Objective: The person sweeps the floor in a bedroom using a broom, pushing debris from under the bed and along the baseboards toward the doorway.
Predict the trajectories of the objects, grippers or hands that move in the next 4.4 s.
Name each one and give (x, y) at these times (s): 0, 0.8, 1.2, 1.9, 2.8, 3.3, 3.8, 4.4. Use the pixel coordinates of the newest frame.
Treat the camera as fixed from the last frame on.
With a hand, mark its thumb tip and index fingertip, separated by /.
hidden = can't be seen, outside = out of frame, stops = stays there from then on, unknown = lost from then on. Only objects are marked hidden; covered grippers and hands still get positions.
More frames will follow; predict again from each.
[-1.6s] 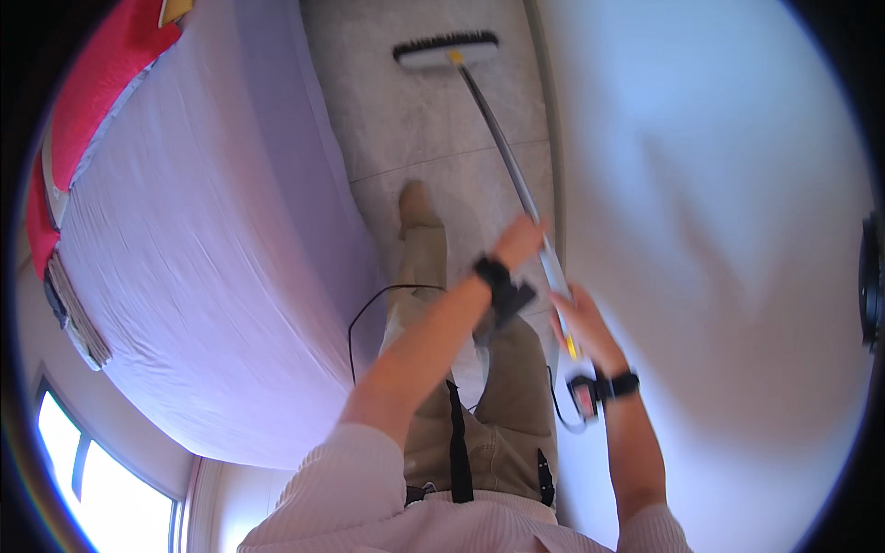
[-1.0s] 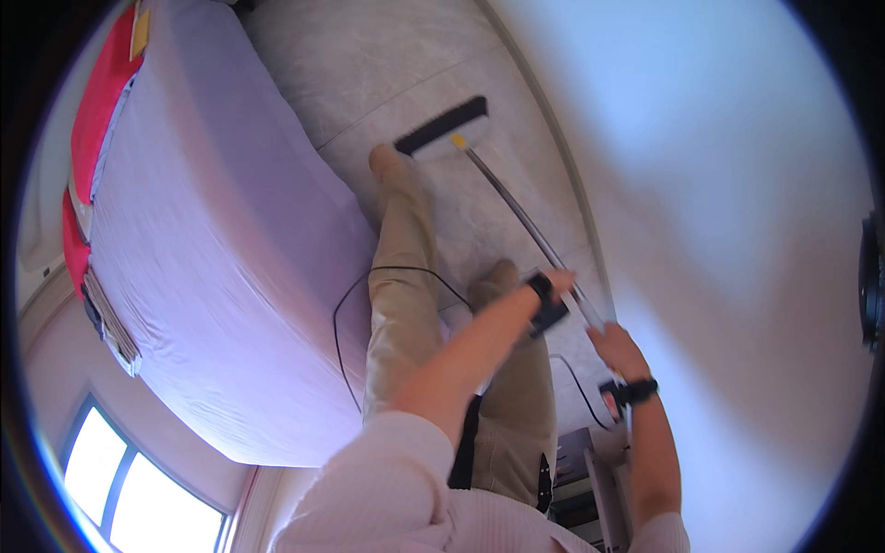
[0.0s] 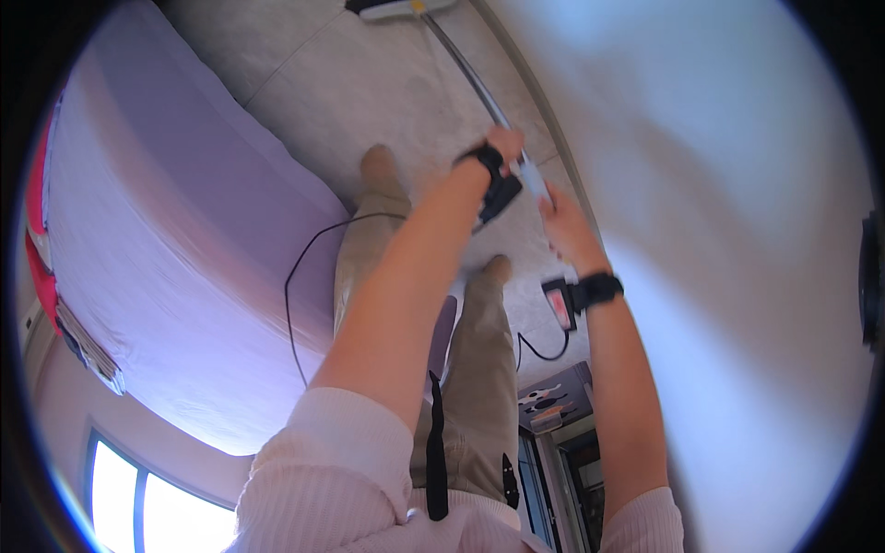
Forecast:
long-handled broom with black bristles: (478, 86) (522, 249) (335, 93) (250, 29) (219, 30) outside (221, 24) outside
left hand: (497, 146)/(489, 155) (582, 339)/(574, 345) (411, 138)/(424, 165) (297, 23)/(305, 33) (242, 6)/(239, 27) outside (260, 2)/(256, 4) outside
right hand: (526, 196)/(527, 179) (588, 437)/(596, 411) (468, 305)/(475, 282) outside outside outside outside outside

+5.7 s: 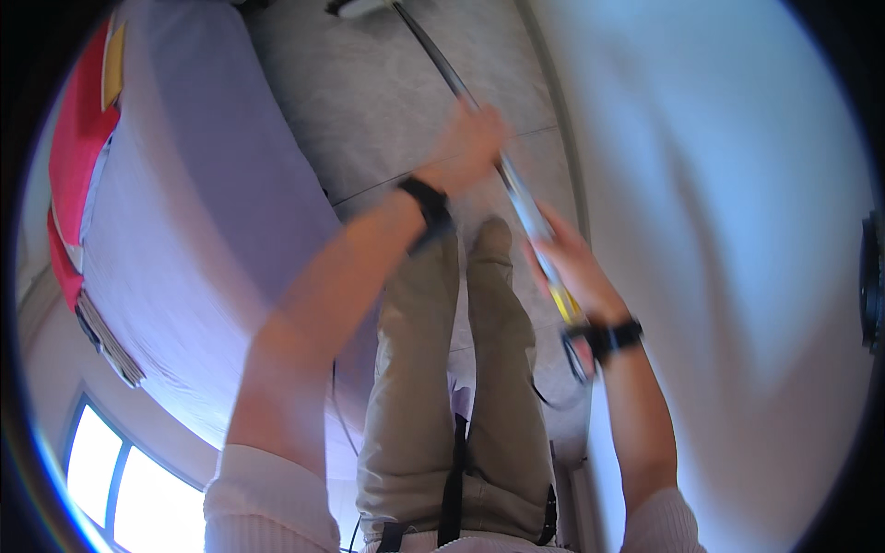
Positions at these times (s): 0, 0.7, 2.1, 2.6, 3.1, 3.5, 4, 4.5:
long-handled broom with black bristles: (452, 79) (554, 301) (571, 437) (494, 374) (435, 334) (488, 370) (531, 391) (486, 402)
left hand: (489, 157)/(499, 145) (567, 381)/(573, 370) (586, 473)/(588, 467) (544, 405)/(542, 402) (428, 326)/(421, 321) (518, 358)/(515, 359) (571, 423)/(571, 421) (488, 423)/(493, 418)
right hand: (532, 246)/(529, 209) (571, 439)/(579, 413) (590, 509)/(597, 493) (567, 441)/(568, 422) (463, 347)/(456, 335) (547, 370)/(543, 361) (588, 449)/(590, 439) (501, 461)/(502, 448)

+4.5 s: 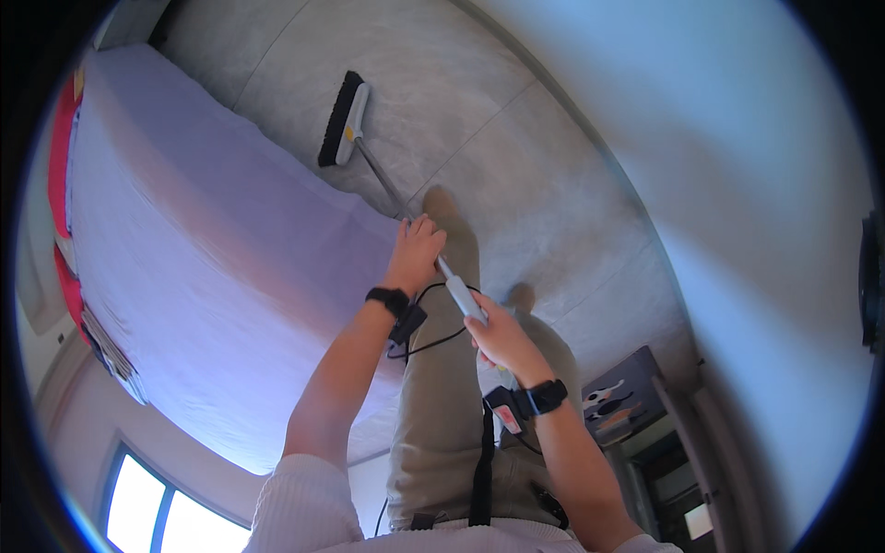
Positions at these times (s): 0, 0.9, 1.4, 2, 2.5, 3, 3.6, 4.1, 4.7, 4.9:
long-handled broom with black bristles: (394, 196) (539, 330) (594, 363) (597, 266) (572, 352) (589, 334) (569, 476) (494, 503) (376, 481) (383, 484)
left hand: (441, 263)/(445, 248) (530, 356)/(530, 356) (590, 408)/(594, 405) (558, 296)/(569, 294) (535, 422)/(545, 420) (540, 359)/(555, 356) (456, 464)/(461, 456) (379, 540)/(379, 535) (288, 510)/(296, 509) (293, 509)/(296, 508)
right hand: (474, 326)/(476, 302) (563, 417)/(565, 398) (611, 466)/(610, 449) (567, 370)/(564, 352) (541, 485)/(536, 466) (544, 427)/(539, 411) (519, 541)/(525, 528) (509, 532)/(516, 524) (409, 498)/(413, 493) (416, 502)/(423, 500)

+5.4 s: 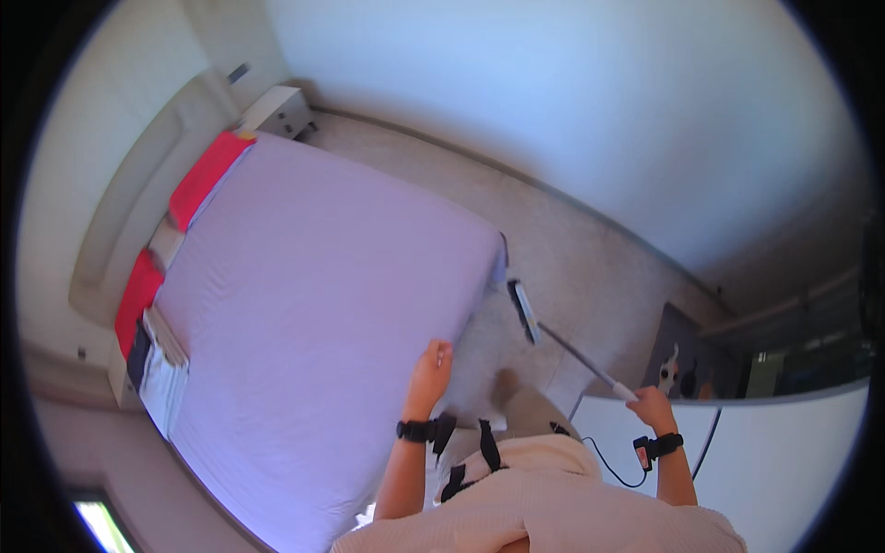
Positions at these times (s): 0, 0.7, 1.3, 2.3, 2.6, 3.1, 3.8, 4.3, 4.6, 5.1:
long-handled broom with black bristles: (577, 354) (581, 175) (493, 119) (370, 50) (344, 50) (307, 63) (326, 74) (339, 85) (331, 53) (360, 88)
left hand: (447, 351)/(446, 349) (559, 216)/(557, 222) (521, 134)/(527, 144) (396, 53)/(402, 58) (367, 54)/(370, 54) (322, 69)/(324, 68) (328, 64)/(330, 66) (342, 72)/(345, 75) (325, 47)/(327, 51) (372, 81)/(374, 82)
right hand: (627, 405)/(635, 399) (645, 229)/(644, 227) (572, 114)/(570, 114) (425, 40)/(418, 41) (384, 24)/(375, 25) (329, 53)/(330, 55) (338, 63)/(339, 63) (339, 58)/(344, 59) (335, 51)/(337, 50) (354, 56)/(357, 56)

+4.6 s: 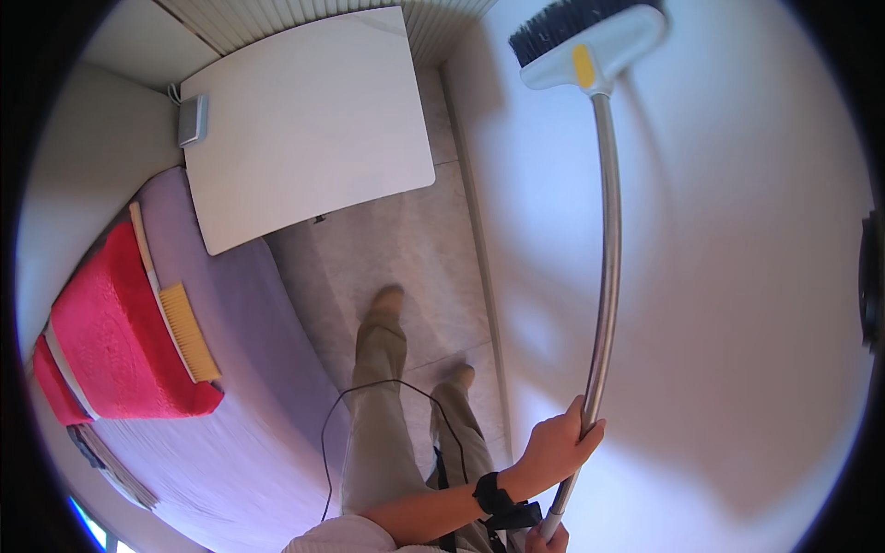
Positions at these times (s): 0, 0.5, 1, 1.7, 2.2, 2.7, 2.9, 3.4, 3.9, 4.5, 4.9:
long-handled broom with black bristles: (610, 270) (506, 413) (494, 228) (495, 356) (489, 339) (471, 346) (488, 340) (499, 440) (475, 341) (489, 450) (485, 443)
left hand: (598, 416)/(583, 411) (523, 438)/(519, 450) (503, 204)/(494, 217) (500, 387)/(488, 393) (481, 365)/(467, 366) (472, 386)/(461, 390) (472, 351)/(458, 358) (491, 464)/(486, 466) (447, 327)/(431, 332) (473, 484)/(467, 478) (463, 448)/(457, 453)
right hand: (535, 526)/(537, 527) (526, 530)/(528, 532) (500, 332)/(499, 346) (530, 466)/(522, 479) (514, 450)/(506, 464) (503, 484)/(499, 501) (498, 451)/(488, 463) (505, 533)/(499, 543) (471, 425)/(463, 431) (495, 527)/(483, 522) (483, 502)/(474, 505)

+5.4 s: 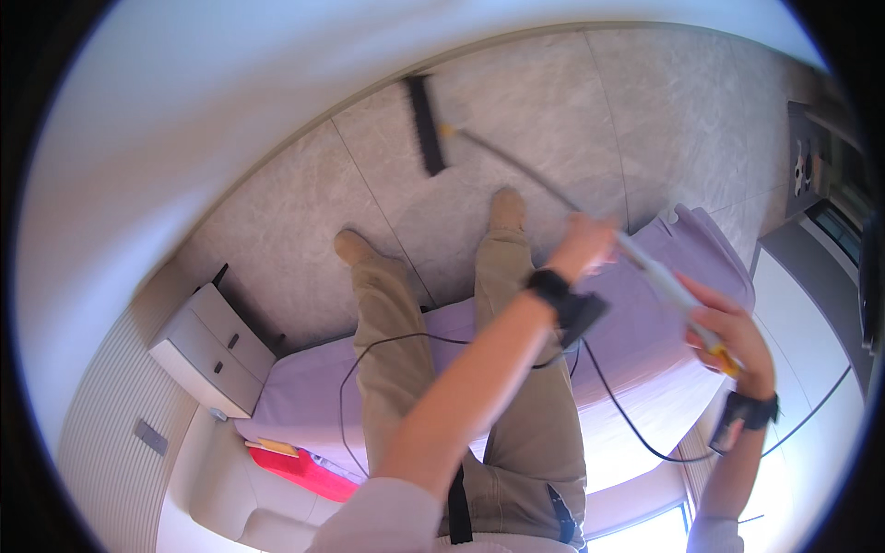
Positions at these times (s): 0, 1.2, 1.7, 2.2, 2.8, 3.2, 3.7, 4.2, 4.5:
long-handled broom with black bristles: (549, 189) (679, 286) (648, 177) (692, 211) (701, 219) (718, 261) (734, 275) (746, 243) (745, 263)
left hand: (614, 216)/(611, 241) (676, 287)/(671, 301) (643, 199)/(640, 205) (687, 230)/(684, 235) (685, 221)/(686, 223) (707, 267)/(706, 269) (723, 278)/(720, 278) (734, 243)/(733, 242) (737, 280)/(736, 278)
right hand: (701, 314)/(683, 281) (705, 342)/(698, 330) (679, 239)/(669, 228) (711, 258)/(705, 254) (708, 253)/(704, 251) (724, 295)/(719, 289) (730, 312)/(726, 304) (743, 272)/(741, 265) (752, 303)/(746, 296)

